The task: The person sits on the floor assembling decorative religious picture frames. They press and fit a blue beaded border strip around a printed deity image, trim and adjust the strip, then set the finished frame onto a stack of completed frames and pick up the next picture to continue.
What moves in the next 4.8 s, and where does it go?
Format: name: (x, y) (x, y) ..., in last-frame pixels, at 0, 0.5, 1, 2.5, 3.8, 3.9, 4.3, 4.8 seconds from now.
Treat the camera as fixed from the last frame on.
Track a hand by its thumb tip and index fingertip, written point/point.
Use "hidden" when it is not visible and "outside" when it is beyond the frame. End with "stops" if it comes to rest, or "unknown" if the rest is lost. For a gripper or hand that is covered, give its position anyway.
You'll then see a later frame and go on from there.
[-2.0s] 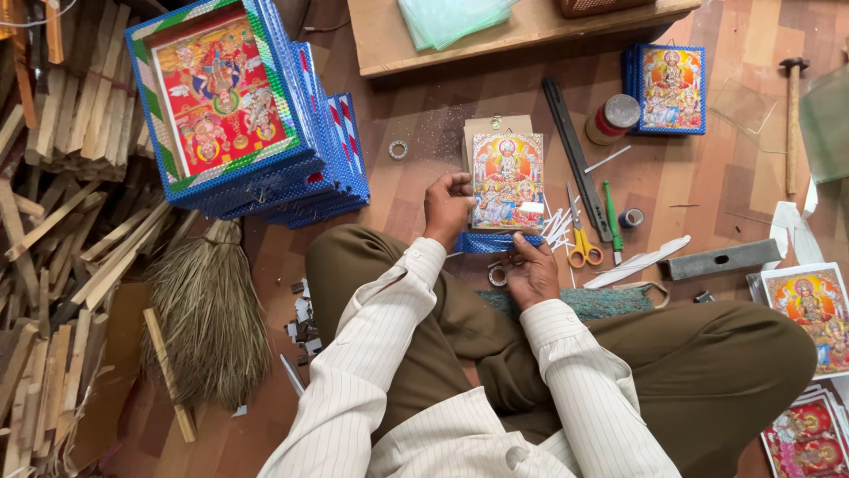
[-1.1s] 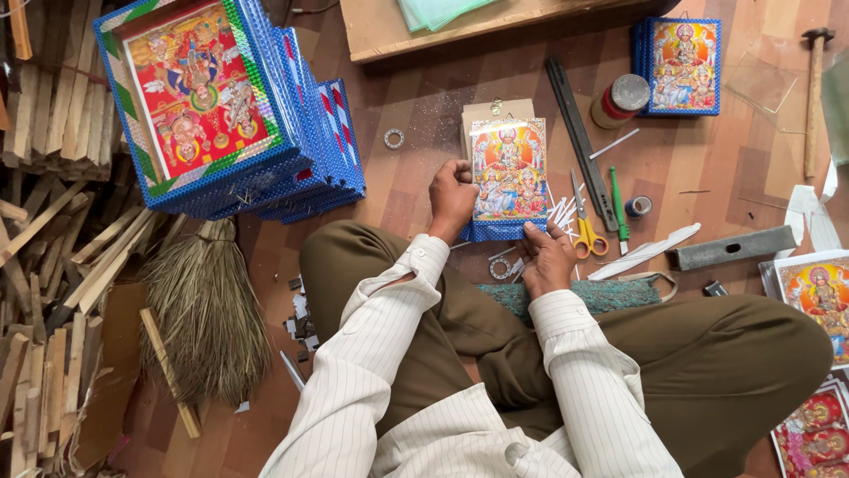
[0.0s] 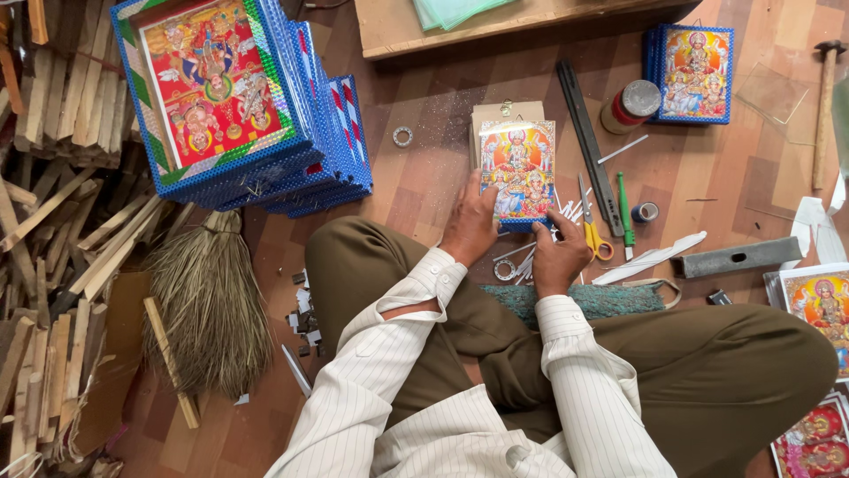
small glass-covered deity picture: (517, 174) (518, 174) (519, 171) (519, 170) (516, 169) (516, 170) (517, 172) (533, 166)
left hand: (491, 216)/(495, 190) (490, 217)/(497, 185) (501, 222)/(495, 175) (498, 220)/(495, 191) (484, 205)/(487, 200) (483, 204)/(487, 199) (495, 188)/(483, 171) (506, 192)/(498, 182)
right hand: (537, 226)/(550, 212) (539, 226)/(549, 211) (547, 215)/(569, 196) (531, 226)/(545, 198) (555, 214)/(540, 192) (552, 215)/(539, 193) (537, 206)/(552, 200) (568, 191)/(572, 187)

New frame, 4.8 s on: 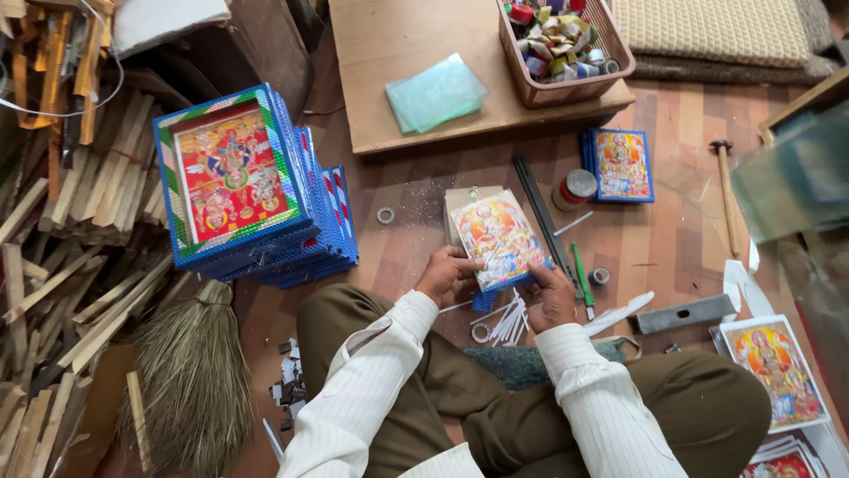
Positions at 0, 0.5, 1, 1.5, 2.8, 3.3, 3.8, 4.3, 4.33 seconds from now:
small glass-covered deity picture: (500, 239) (504, 273) (496, 299) (501, 316) (489, 324) (501, 321) stops
roll of shiny blue border tape: (483, 301) (561, 313) (557, 319) (553, 325) (550, 311) (543, 320) (561, 328) (552, 330) (552, 331)
left hand: (478, 263)/(471, 254) (481, 280)/(450, 240) (501, 294)/(489, 292) (488, 294)/(487, 300) (472, 284)/(473, 276) (501, 329)/(520, 303) (502, 328)/(521, 311) (518, 332)/(526, 326) (520, 332)/(527, 326)
right hand: (532, 260)/(536, 257) (536, 288)/(532, 277) (515, 308)/(512, 289) (529, 310)/(536, 316) (507, 325)/(497, 305) (568, 317)/(550, 309) (566, 318)/(557, 317) (559, 320)/(551, 323) (559, 320)/(551, 322)

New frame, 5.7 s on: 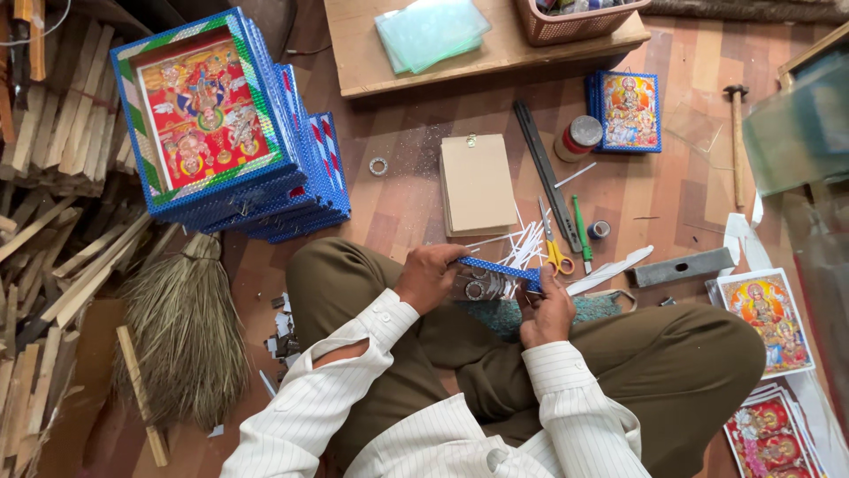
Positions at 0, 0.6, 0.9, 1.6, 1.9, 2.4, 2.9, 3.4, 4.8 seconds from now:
small glass-covered deity picture: (492, 279) (514, 250) (531, 226) (554, 186) (529, 196) (525, 197) (509, 215) (508, 222) (500, 232)
roll of shiny blue border tape: (535, 285) (554, 277) (569, 270) (553, 251) (513, 257) (443, 246) (423, 226) (426, 227) hidden
left hand: (457, 264)/(467, 252) (497, 213)/(500, 190) (572, 327)/(565, 292) (569, 263)/(557, 255) (522, 277)/(512, 263) (468, 260)/(446, 252) (450, 237)/(427, 223) (450, 236)/(443, 223) (446, 239)/(443, 231)
right hand: (552, 270)/(542, 273) (547, 248)/(551, 238) (574, 218)/(572, 223) (608, 202)/(602, 205) (571, 219)/(568, 220) (562, 231)/(557, 229) (559, 236)/(552, 233) (562, 240)/(551, 239) (552, 241)/(543, 242)

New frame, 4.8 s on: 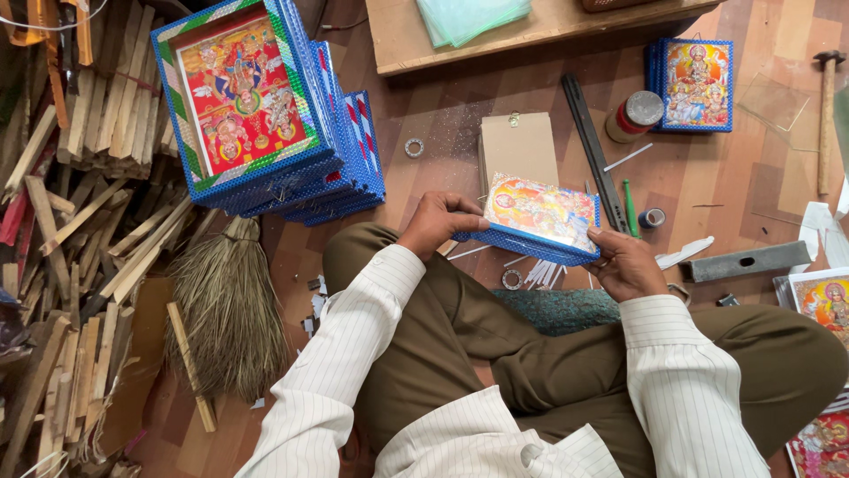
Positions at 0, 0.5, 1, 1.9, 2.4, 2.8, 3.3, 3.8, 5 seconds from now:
small glass-covered deity picture: (541, 218) (541, 215) (531, 200) (548, 198) (565, 200) (534, 237) (535, 256) (537, 261) (544, 254)
left hand: (483, 225)/(481, 217) (479, 223)/(477, 216) (468, 214)/(467, 208) (488, 233)/(488, 219) (518, 256)/(513, 239) (520, 229)/(497, 177) (502, 233)/(496, 233) (502, 228)/(494, 233) (514, 224)/(505, 227)
right hand: (597, 229)/(588, 229) (596, 228)/(584, 228) (584, 251)/(589, 207) (602, 226)/(610, 211) (532, 251)/(541, 233) (565, 277)/(568, 259) (570, 261)/(570, 251) (571, 243)/(577, 251) (545, 255)/(535, 237)

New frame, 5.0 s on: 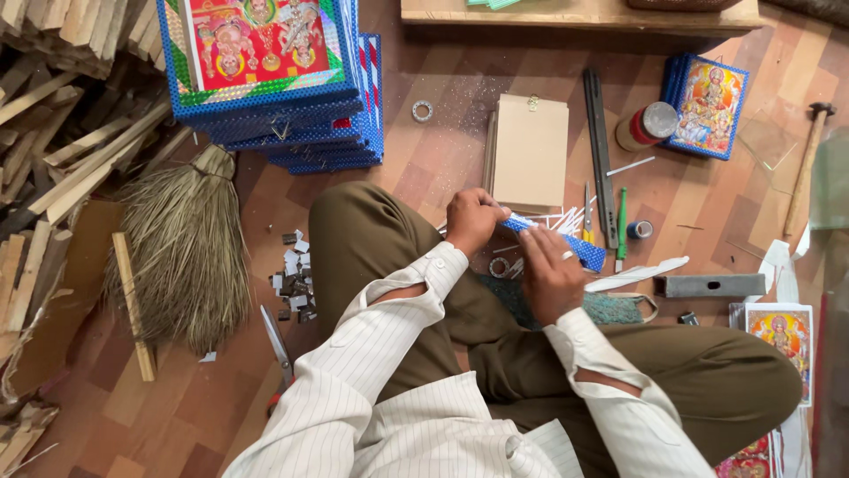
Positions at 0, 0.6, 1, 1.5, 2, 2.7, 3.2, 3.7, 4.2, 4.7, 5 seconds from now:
small glass-covered deity picture: (533, 247) (521, 246) (525, 243) (517, 238) (513, 237) (519, 239) (534, 179) (523, 179) (519, 178) stops
roll of shiny blue border tape: (592, 258) (595, 246) (583, 247) (573, 244) (580, 244) (561, 247) (547, 249) (529, 247) (526, 248) (520, 242) (485, 233)
thin white strip: hidden hidden hidden hidden hidden hidden (532, 79) (511, 120) hidden hidden hidden
left hand: (507, 211)/(496, 213) (483, 195)/(484, 194) (521, 246)/(546, 221) (567, 245)/(567, 241) (562, 243)/(564, 243) (479, 215)/(480, 208) (513, 170)/(506, 156) (477, 149)/(461, 136) (464, 154)/(438, 125) (512, 270)/(518, 252) (494, 248)/(487, 241)
right hand: (536, 249)/(531, 229) (533, 242)/(522, 218) (591, 233)/(606, 226) (584, 239)/(581, 235) (579, 237)/(579, 231) (561, 229)/(568, 219) (560, 214)/(551, 211) (541, 213)/(533, 212) stops

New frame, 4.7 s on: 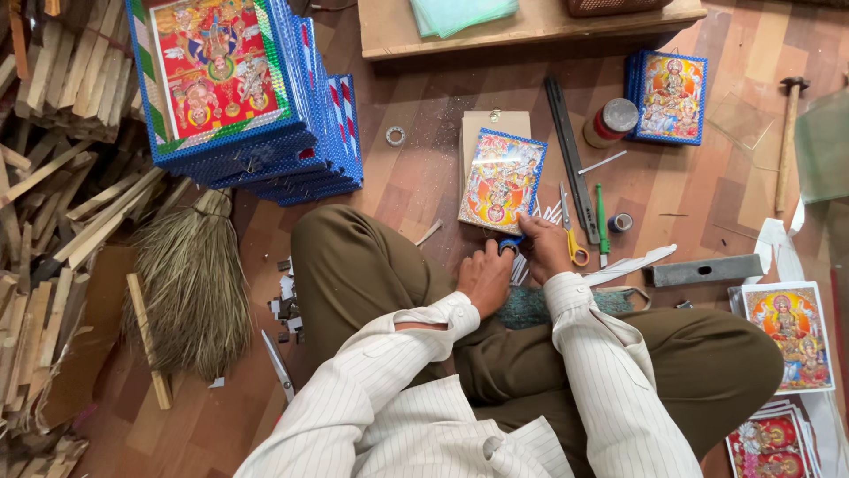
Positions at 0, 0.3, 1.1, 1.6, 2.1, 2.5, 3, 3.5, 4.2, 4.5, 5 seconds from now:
roll of shiny blue border tape: (508, 248) (473, 243) hidden hidden hidden hidden hidden hidden hidden hidden hidden
left hand: (504, 276)/(507, 258) (483, 256)/(476, 250) (466, 226)/(461, 214) (469, 221)/(463, 214) (465, 218)/(460, 216) (463, 219)/(457, 216) (464, 222)/(457, 220) (465, 224)/(462, 226) (475, 226)/(472, 228) (477, 227)/(474, 229) (483, 228)/(484, 231)
right hand: (523, 216)/(517, 217) (522, 215)/(517, 217) (536, 239)/(544, 219) (531, 234)/(534, 230) (527, 232)/(532, 230) (524, 233)/(535, 221) (528, 229)/(536, 219) (474, 221)/(536, 231) (509, 224)/(550, 212) (544, 221)/(541, 221) (501, 222)/(505, 219)

